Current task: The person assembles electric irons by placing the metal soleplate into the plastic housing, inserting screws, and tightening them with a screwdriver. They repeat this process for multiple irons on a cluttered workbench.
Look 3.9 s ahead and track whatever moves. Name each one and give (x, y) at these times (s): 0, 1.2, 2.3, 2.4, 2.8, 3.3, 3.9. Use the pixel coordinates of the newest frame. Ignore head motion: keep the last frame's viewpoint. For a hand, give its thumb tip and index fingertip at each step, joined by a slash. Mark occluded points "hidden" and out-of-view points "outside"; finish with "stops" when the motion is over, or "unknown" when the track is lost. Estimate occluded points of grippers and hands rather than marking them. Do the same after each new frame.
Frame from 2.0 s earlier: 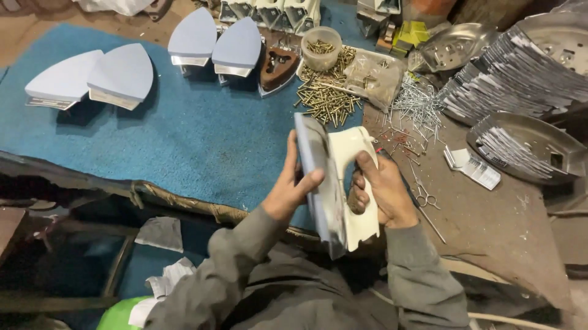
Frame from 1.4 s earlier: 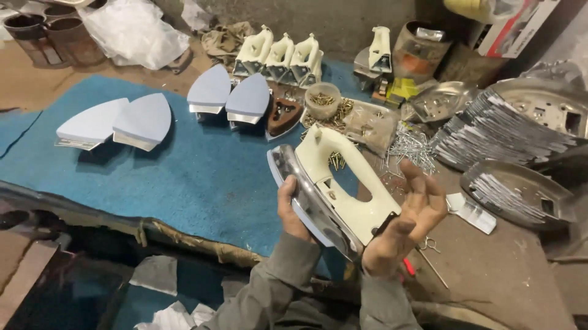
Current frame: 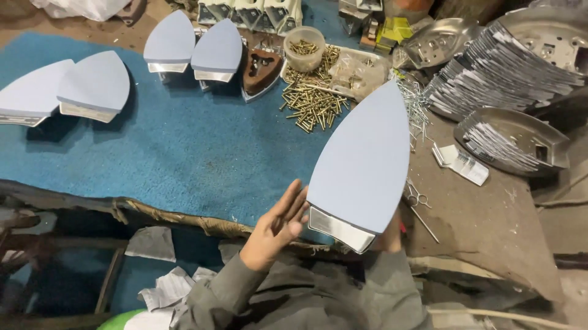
assembled cream electric iron: (360, 170) (305, 185) (305, 185) (305, 185) (305, 185) (305, 185) (306, 195)
test cord with metal probes: hidden (435, 308) (349, 320) (339, 309) (331, 294) (326, 301) (324, 267)
left hand: (303, 233)/(299, 183) (285, 238)/(291, 236) (318, 290)/(321, 287) (312, 273)/(317, 266) (309, 245)/(315, 249) (313, 245)/(312, 257) (321, 242)/(313, 263)
right hand: (385, 189)/(367, 178) (363, 285)/(364, 274) (334, 276)/(335, 281) (328, 260)/(328, 265) (329, 258)/(329, 267) (325, 255)/(323, 268) (314, 179)/(319, 165)

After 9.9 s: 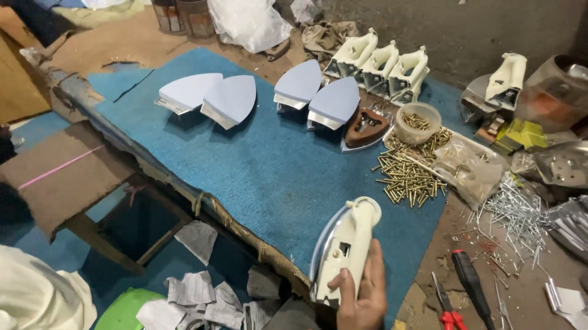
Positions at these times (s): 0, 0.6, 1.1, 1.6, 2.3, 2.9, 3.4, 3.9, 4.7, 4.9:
assembled cream electric iron: (345, 252) (316, 191) stops
blue soleplate with brown weight: (230, 101) (230, 101) (230, 100) (233, 143) (387, 292) (385, 293) (393, 301) (395, 303) (400, 302) (400, 302)
thin metal pin: hidden hidden hidden hidden hidden hidden hidden (498, 275) (371, 269) (379, 277)
right hand: (344, 270)/(378, 246) (364, 234)/(388, 213) (354, 243)/(377, 224) (356, 238)/(377, 219) (448, 325)/(466, 312) (447, 327)/(458, 313) (534, 280)/(530, 268) (499, 280)/(499, 273) outside/(465, 327) outside/(463, 327)

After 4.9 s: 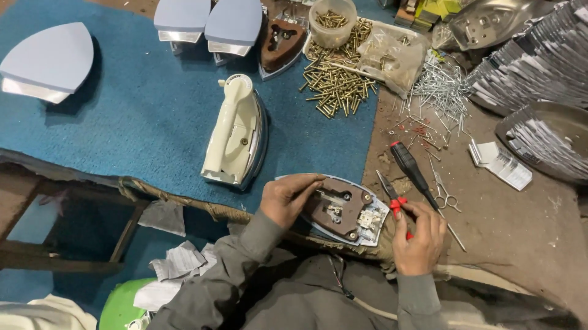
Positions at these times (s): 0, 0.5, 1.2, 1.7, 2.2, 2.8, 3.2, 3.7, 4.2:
chrome iron cover: (547, 140) (547, 140) (582, 142) (347, 250) (284, 248) (347, 208) (348, 197) (345, 212) (342, 212)
left hand: (318, 185)/(322, 176) (320, 193)/(323, 183) (290, 205)/(281, 152) (371, 300)/(346, 207) (295, 286)/(283, 268) (304, 240)/(265, 145) (314, 206)/(307, 149) (313, 220)/(309, 169) (304, 211)/(307, 169)
right hand: (402, 213)/(407, 207) (428, 205)/(434, 189) (576, 151)/outside (393, 194)/(345, 185) (304, 313)/(321, 237) (359, 262)/(403, 193) (365, 243)/(398, 172) (356, 258)/(390, 198) (350, 261)/(386, 201)

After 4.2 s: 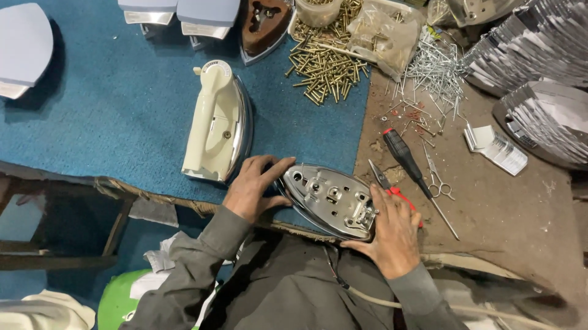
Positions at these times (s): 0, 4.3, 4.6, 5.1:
blue soleplate with brown weight: (317, 220) hidden (309, 216) (303, 221)
chrome iron cover: (329, 202) hidden (321, 225) (316, 232)
cream plastic iron handle: hidden (303, 100) (306, 115) (306, 115)
cream plastic iron handle: hidden (317, 46) (319, 93) (319, 93)
right hand: (339, 250)/(374, 189) (325, 118)/(316, 87) (277, 137)/(230, 139) (285, 135)/(236, 135)

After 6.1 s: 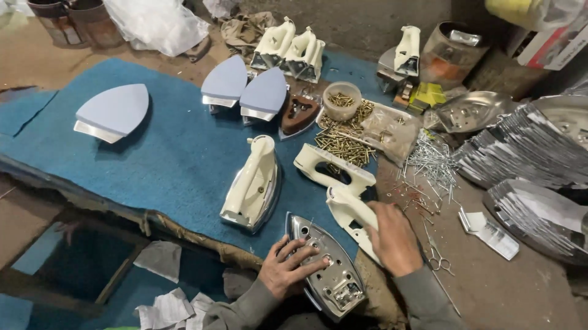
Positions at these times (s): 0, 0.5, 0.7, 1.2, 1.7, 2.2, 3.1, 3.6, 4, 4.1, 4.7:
blue soleplate with brown weight: (320, 270) (315, 253) (313, 245) (318, 261) (320, 268) (336, 263) (348, 254) (353, 250) (308, 273) (300, 275) (302, 263)
chrome iron cover: (326, 268) (321, 251) (320, 245) (325, 259) (334, 264) (345, 260) (355, 249) (360, 244) (315, 263) (306, 275) (308, 261)
cream plastic iron handle: (356, 220) (355, 216) (355, 216) (368, 215) (370, 226) (383, 214) (370, 218) (367, 218) (333, 250) (319, 265) (318, 245)
cream plastic iron handle: (334, 169) (317, 147) (340, 122) (355, 137) stops
left hand: (315, 268)/(325, 258) (319, 278)/(322, 252) (320, 279)/(321, 251) (317, 269)/(326, 255) (315, 280)/(334, 245) (337, 281)/(343, 239) (348, 274)/(351, 232) (354, 269)/(354, 224) (318, 290)/(309, 214) (304, 296)/(299, 217) (319, 227)/(309, 195)
right hand: (365, 224)/(367, 200) (328, 156)/(334, 154) (348, 131)/(349, 123) (320, 195)/(331, 183) (381, 235)/(390, 208) (420, 210)/(403, 206) (423, 210)/(398, 203) (419, 210)/(394, 203) (373, 265)/(364, 248) (345, 291)/(345, 272) (335, 284)/(333, 246)

